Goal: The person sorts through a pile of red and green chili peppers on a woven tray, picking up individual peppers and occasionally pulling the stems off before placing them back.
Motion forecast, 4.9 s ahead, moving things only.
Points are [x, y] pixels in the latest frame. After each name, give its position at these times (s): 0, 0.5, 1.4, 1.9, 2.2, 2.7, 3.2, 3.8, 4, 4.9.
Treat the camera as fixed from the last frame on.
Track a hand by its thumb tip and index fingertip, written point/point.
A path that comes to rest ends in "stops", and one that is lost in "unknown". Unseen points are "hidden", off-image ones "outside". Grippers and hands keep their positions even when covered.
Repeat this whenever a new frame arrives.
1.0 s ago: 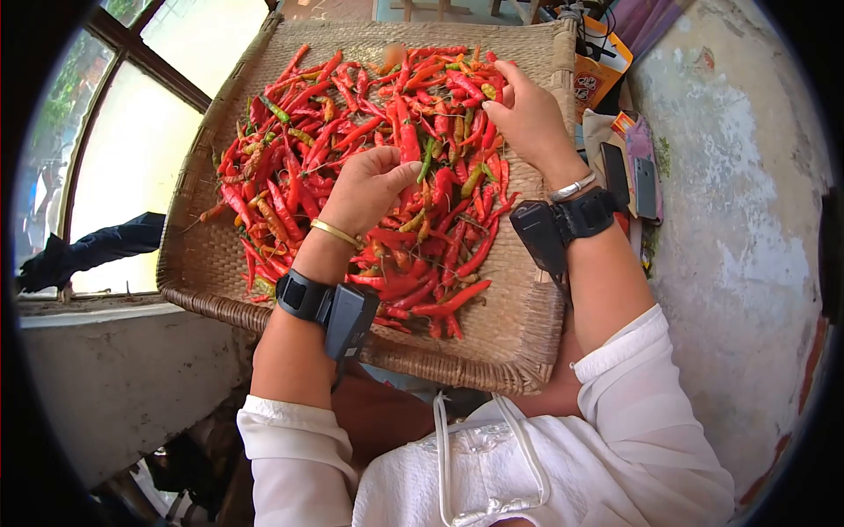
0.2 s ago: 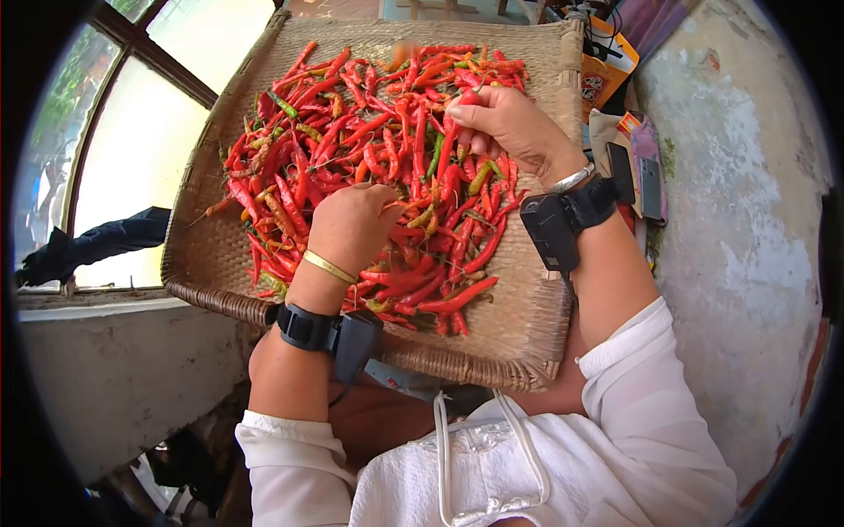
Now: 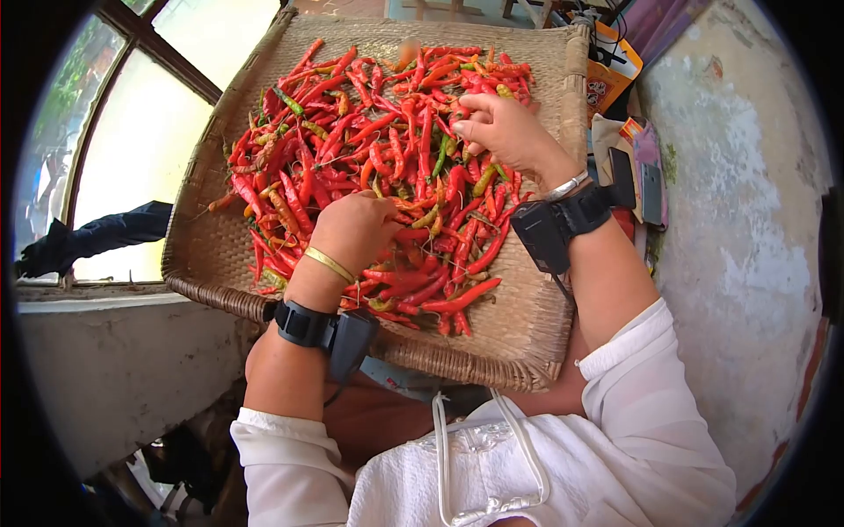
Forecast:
smooth orange-red chili: [409, 206] [402, 232] [404, 246] [404, 246] [404, 246] [404, 246] hidden hidden hidden hidden
wrinkled orange chili: hidden hidden hidden hidden hidden hidden hidden [448, 155] [430, 155] hidden
left hand: [392, 223]/[386, 213] [379, 234]/[381, 223] [369, 161]/[357, 151] [376, 238]/[350, 231] [354, 232]/[342, 228] [378, 142]/[371, 131] [419, 237]/[419, 229] [422, 242]/[420, 231] [429, 234]/[423, 226] [404, 162]/[401, 154]
right hand: [457, 118]/[460, 106] [443, 182]/[422, 163] [436, 179]/[431, 177] [465, 186]/[446, 170] [471, 181]/[464, 176] [474, 117]/[473, 92] [459, 204]/[456, 192] [483, 146]/[475, 143] [469, 136]/[468, 132] [474, 129]/[469, 118]

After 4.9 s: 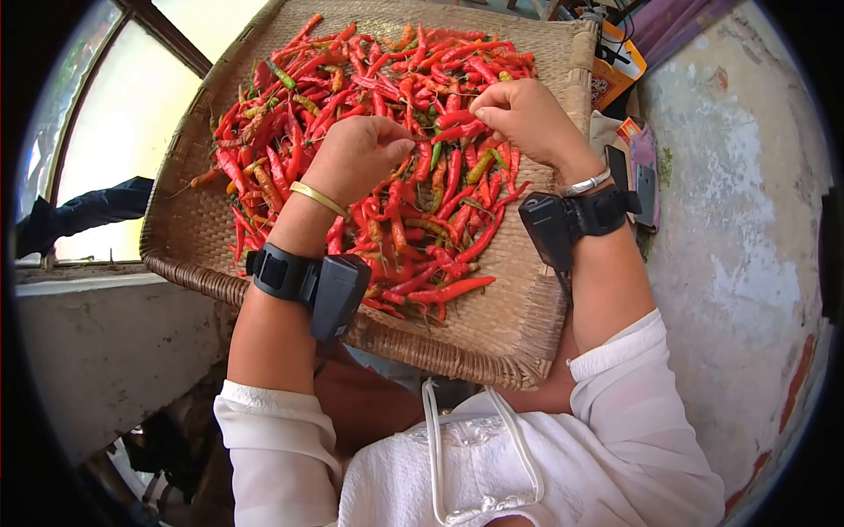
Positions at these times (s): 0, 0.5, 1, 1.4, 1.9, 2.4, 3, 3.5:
slender orange chili: hidden hidden hidden hidden [404, 190] [431, 190] [414, 245] [418, 245]
long red chili: hidden hidden hidden hidden [458, 227] [476, 222] [479, 245] hidden
left hand: [400, 142]/[396, 133] [400, 213]/[398, 190] [386, 130]/[384, 88] [386, 209]/[389, 195] [406, 237]/[415, 231] [398, 199]/[399, 186] [400, 259]/[390, 262] [420, 238]/[411, 212]
right hand: [476, 112]/[471, 101] [459, 141]/[444, 115] [462, 148]/[457, 135] [489, 130]/[493, 120] [479, 220]/[470, 210] [522, 203]/[516, 201] [492, 257]/[503, 265] [481, 288]/[475, 262]

